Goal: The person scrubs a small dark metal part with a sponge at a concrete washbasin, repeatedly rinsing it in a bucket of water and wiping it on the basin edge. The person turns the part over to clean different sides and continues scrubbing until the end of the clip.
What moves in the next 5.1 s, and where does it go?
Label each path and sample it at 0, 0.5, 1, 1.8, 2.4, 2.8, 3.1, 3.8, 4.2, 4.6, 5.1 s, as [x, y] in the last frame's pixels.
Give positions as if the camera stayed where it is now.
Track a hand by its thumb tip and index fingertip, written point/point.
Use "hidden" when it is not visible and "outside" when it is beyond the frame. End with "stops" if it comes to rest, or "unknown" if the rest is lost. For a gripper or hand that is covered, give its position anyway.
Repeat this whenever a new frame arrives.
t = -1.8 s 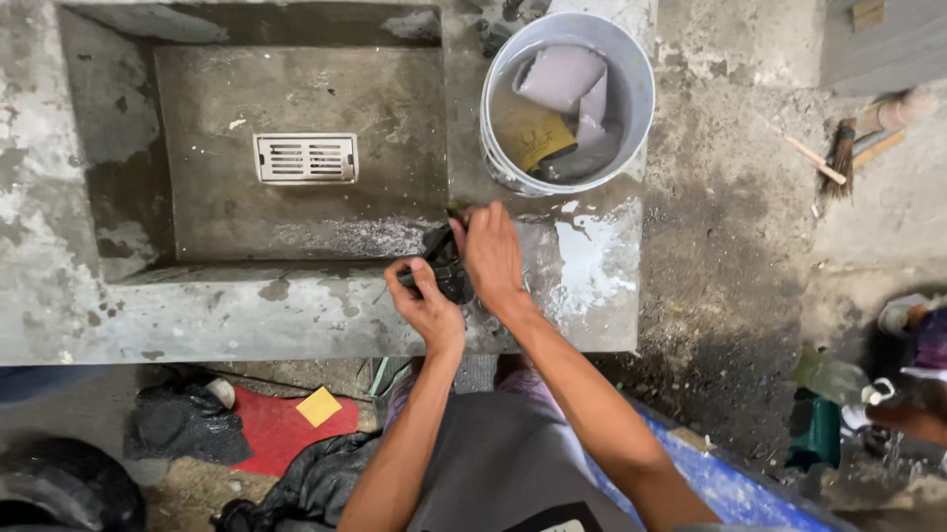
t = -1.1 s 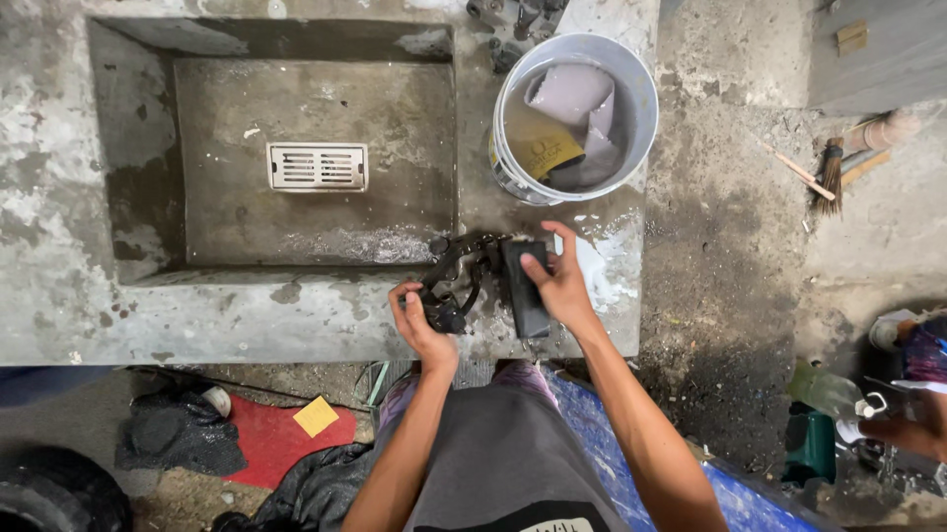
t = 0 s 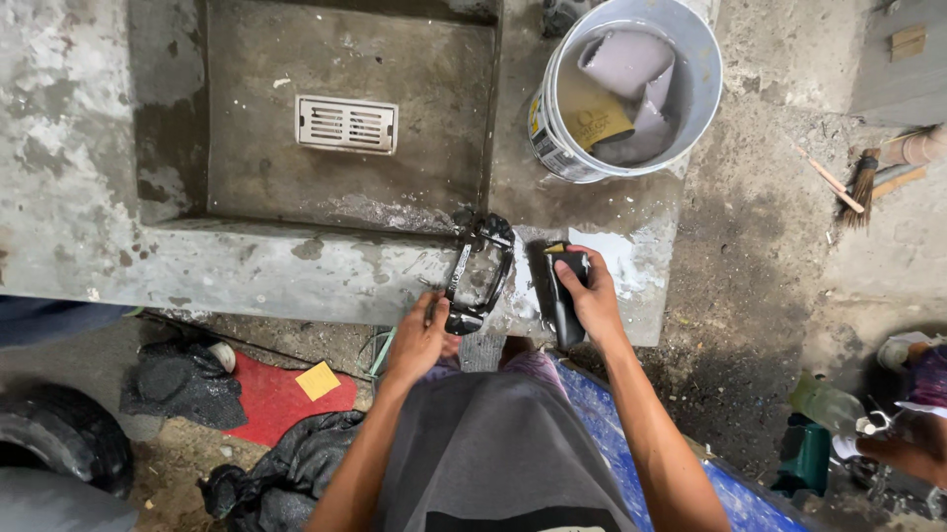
dark metal caliper bracket: [479, 275] [453, 249] [408, 23] outside outside outside outside [544, 45] stops
yellow sponge wrapped in black sandpaper: [565, 294] [588, 285] [661, 164] outside outside [530, 41] [511, 25] [539, 117] [592, 106] [564, 84] [536, 93]
left hand: [444, 300]/[446, 297] [491, 225]/[494, 144] outside outside outside [459, 28]/outside [463, 48]/[469, 13] [481, 82]/[480, 62] [482, 90]/[481, 67] stops
right hand: [560, 267]/[567, 251] [580, 255]/[595, 240] [661, 103]/[700, 98] outside outside [529, 15]/[573, 2] [500, 13]/outside [521, 82]/[549, 61] [547, 90]/[582, 75] [558, 48]/[582, 38] [535, 74]/[563, 65]

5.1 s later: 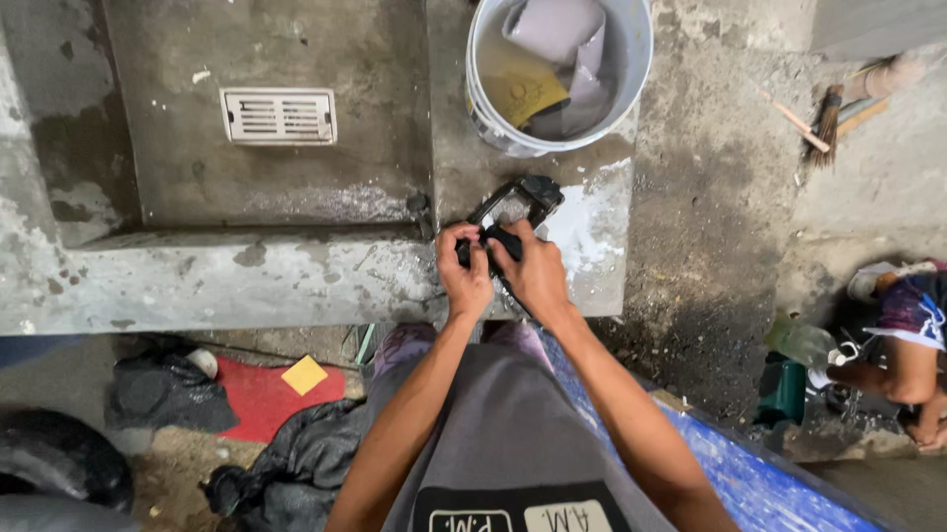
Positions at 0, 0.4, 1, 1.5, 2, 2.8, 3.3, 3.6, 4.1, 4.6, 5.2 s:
yellow sponge wrapped in black sandpaper: [506, 253] [520, 268] [504, 263] [538, 263] [516, 251] [513, 272] [524, 251] [524, 249] [532, 243] [532, 251] [530, 261]
left hand: [473, 248]/[473, 233] [474, 243]/[472, 232] [465, 238]/[470, 228] [467, 240]/[471, 230] [472, 242]/[477, 237] [478, 249]/[481, 248] stops
right hand: [504, 244]/[520, 232] [503, 252]/[518, 237] [497, 247]/[512, 239] [520, 260]/[536, 241] [506, 257]/[519, 230] [519, 283]/[518, 247] [547, 268]/[532, 239] [555, 268]/[538, 237] [560, 258]/[539, 227] [540, 263]/[531, 234] [529, 271]/[515, 239]

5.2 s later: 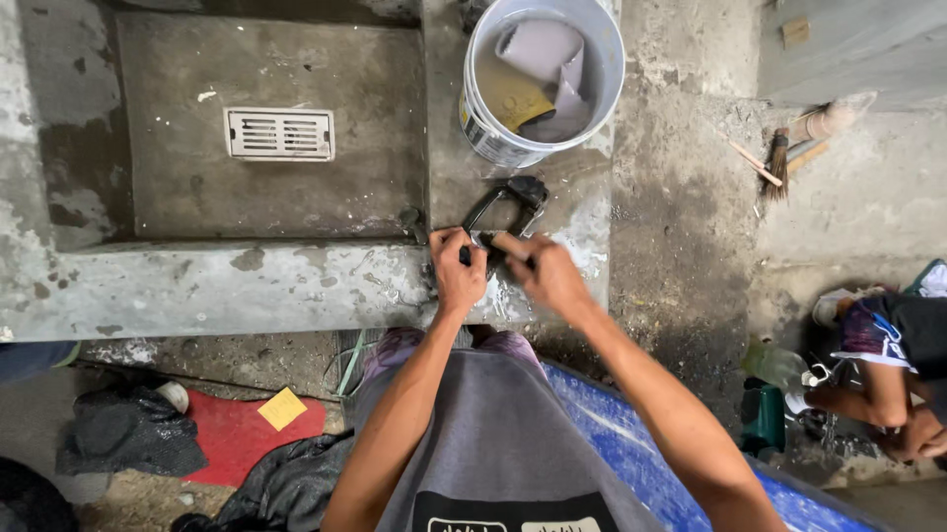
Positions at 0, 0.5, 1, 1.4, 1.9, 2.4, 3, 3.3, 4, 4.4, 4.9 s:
dark metal caliper bracket: [500, 217] [498, 213] [498, 212] [500, 214] [496, 214] [499, 208] [487, 185] [489, 181] [483, 183] [483, 171] [477, 161]
yellow sponge wrapped in black sandpaper: [513, 254] [504, 256] [520, 230] [506, 247] [560, 247] [532, 236] [500, 227] [504, 223] [535, 214] [516, 193] [502, 164]
left hand: [474, 245]/[468, 244] [473, 242]/[467, 241] [472, 240]/[466, 241] [475, 239]/[469, 238] [492, 250]/[473, 233] [537, 192]/[502, 176] [517, 168]/[491, 163] [514, 165]/[489, 154] [507, 153]/[486, 143] [500, 138]/[484, 132] [484, 126]/[476, 121]
right hand: [513, 263]/[500, 233] [511, 259]/[502, 230] [521, 245]/[519, 223] [527, 257]/[516, 223] [559, 252]/[579, 246] [535, 232]/[557, 223] [501, 210]/[511, 185] [500, 214]/[521, 205] [528, 202]/[551, 177] [510, 193]/[525, 163] [490, 156]/[488, 118]

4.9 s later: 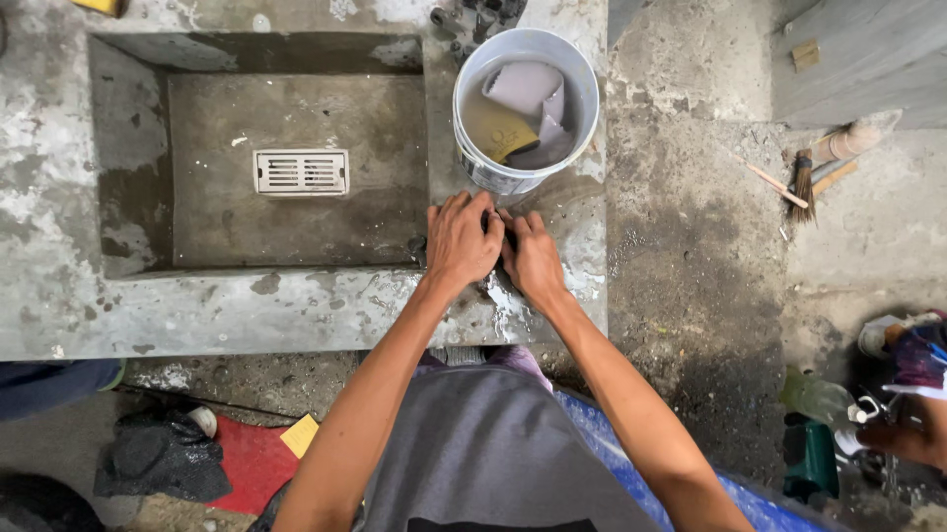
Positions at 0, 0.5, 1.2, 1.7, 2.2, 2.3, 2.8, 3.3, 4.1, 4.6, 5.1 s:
dark metal caliper bracket: [490, 244] [486, 236] [481, 226] [477, 227] [479, 216] [473, 218] [471, 206] [478, 204] [432, 239] [391, 242] [391, 242]
yellow sponge wrapped in black sandpaper: [511, 241] [512, 223] [497, 218] [500, 229] [504, 220] [497, 208] [532, 226] [566, 244] [557, 240] [525, 247] [519, 219]
left hand: [495, 219]/[489, 214] [485, 212]/[477, 207] [491, 208]/[485, 198] [486, 204]/[479, 201] [482, 192]/[473, 192] [482, 190]/[473, 189] [482, 185]/[474, 183] [482, 182]/[474, 182] [399, 256]/[394, 261] [475, 238]/[470, 212] [504, 205]/[495, 184]
right hand: [501, 235]/[500, 207] [513, 225]/[519, 199] [490, 217]/[491, 201] [497, 228]/[497, 205] [494, 216]/[499, 198] [485, 198]/[488, 181] [481, 187]/[485, 173] [572, 217]/[565, 203] [576, 215]/[562, 203] [545, 229]/[545, 222] [549, 211]/[548, 179]

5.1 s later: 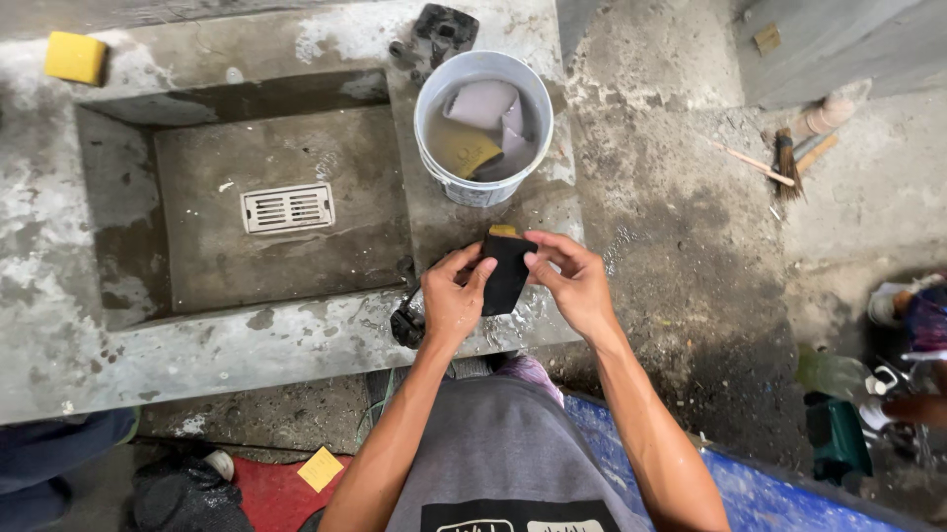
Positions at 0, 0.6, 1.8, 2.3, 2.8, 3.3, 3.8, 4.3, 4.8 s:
dark metal caliper bracket: [417, 313] [417, 313] [417, 313] [417, 313] [383, 245] [393, 189] [408, 168] [414, 170] [423, 176]
yellow sponge wrapped in black sandpaper: [506, 270] [496, 263] [455, 221] [454, 203] [484, 223] [476, 227] [458, 218] [464, 231] [467, 231]
left hand: [492, 261]/[484, 244] [483, 244]/[472, 239] [448, 207]/[438, 183] [440, 196]/[436, 177] [378, 292]/[326, 253] [402, 210]/[380, 152] [432, 145]/[407, 134] [433, 152]/[409, 132] [438, 165]/[418, 145]
right hand: [528, 263]/[525, 237] [507, 257]/[506, 226] [466, 199]/[473, 152] [446, 180]/[461, 170] [473, 190]/[492, 188] [468, 197]/[481, 188] [442, 179]/[443, 156] [449, 186]/[448, 162] [457, 193]/[452, 175]

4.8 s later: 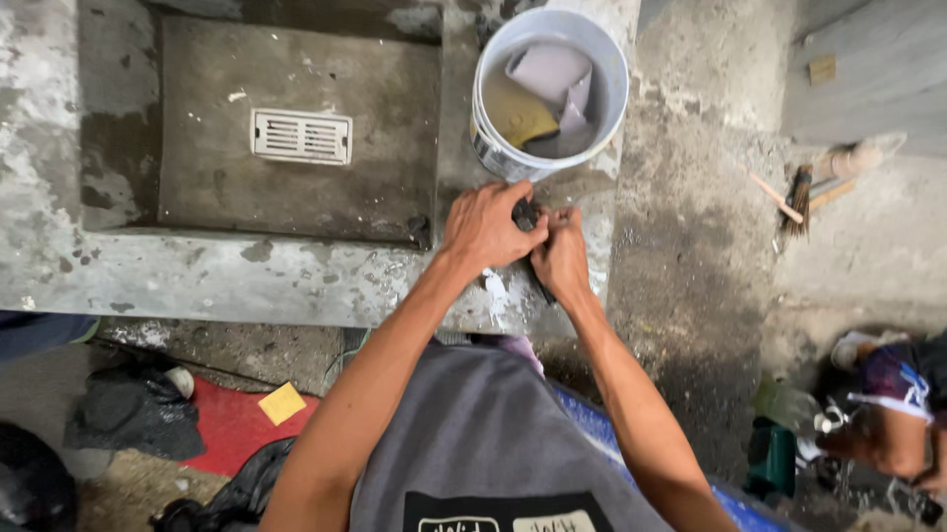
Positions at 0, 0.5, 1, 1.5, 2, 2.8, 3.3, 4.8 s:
dark metal caliper bracket: [521, 225] [521, 232] [521, 233] [516, 231] [516, 232] [512, 239] [510, 242] [510, 247]
yellow sponge wrapped in black sandpaper: [540, 270] [542, 280] [547, 277] [535, 266] [531, 262] [522, 257] [523, 269] [522, 269]
left hand: [542, 225]/[526, 200] [543, 229]/[524, 203] [541, 229]/[522, 207] [539, 208]/[521, 206] [525, 222]/[518, 211] stops

